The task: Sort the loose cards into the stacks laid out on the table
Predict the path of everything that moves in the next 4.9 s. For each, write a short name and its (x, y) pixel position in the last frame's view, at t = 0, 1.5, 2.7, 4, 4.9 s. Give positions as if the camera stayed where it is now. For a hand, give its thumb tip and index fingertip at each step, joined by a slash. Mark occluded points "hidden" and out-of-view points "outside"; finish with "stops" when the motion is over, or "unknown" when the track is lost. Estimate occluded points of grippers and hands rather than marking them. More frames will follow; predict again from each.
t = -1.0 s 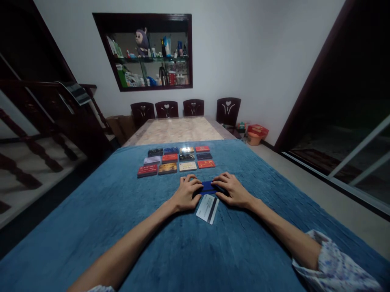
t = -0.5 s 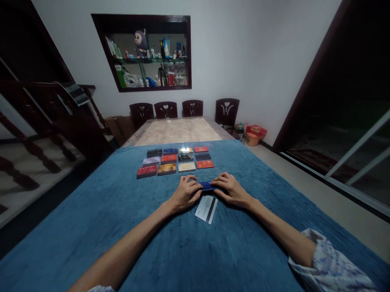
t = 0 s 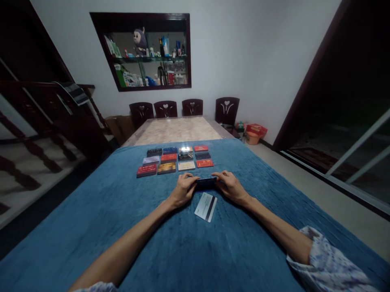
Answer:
dark blue cards with white lettering: (206, 182) (204, 182) (186, 169) (170, 150) (171, 152)
left hand: (195, 184)/(201, 179) (197, 190)/(200, 173) (179, 175)/(183, 166) (166, 154)/(167, 150) (166, 156)/(167, 153)
right hand: (217, 182)/(210, 175) (213, 188)/(207, 173) (192, 175)/(190, 166) (176, 154)/(175, 149) (178, 155)/(176, 151)

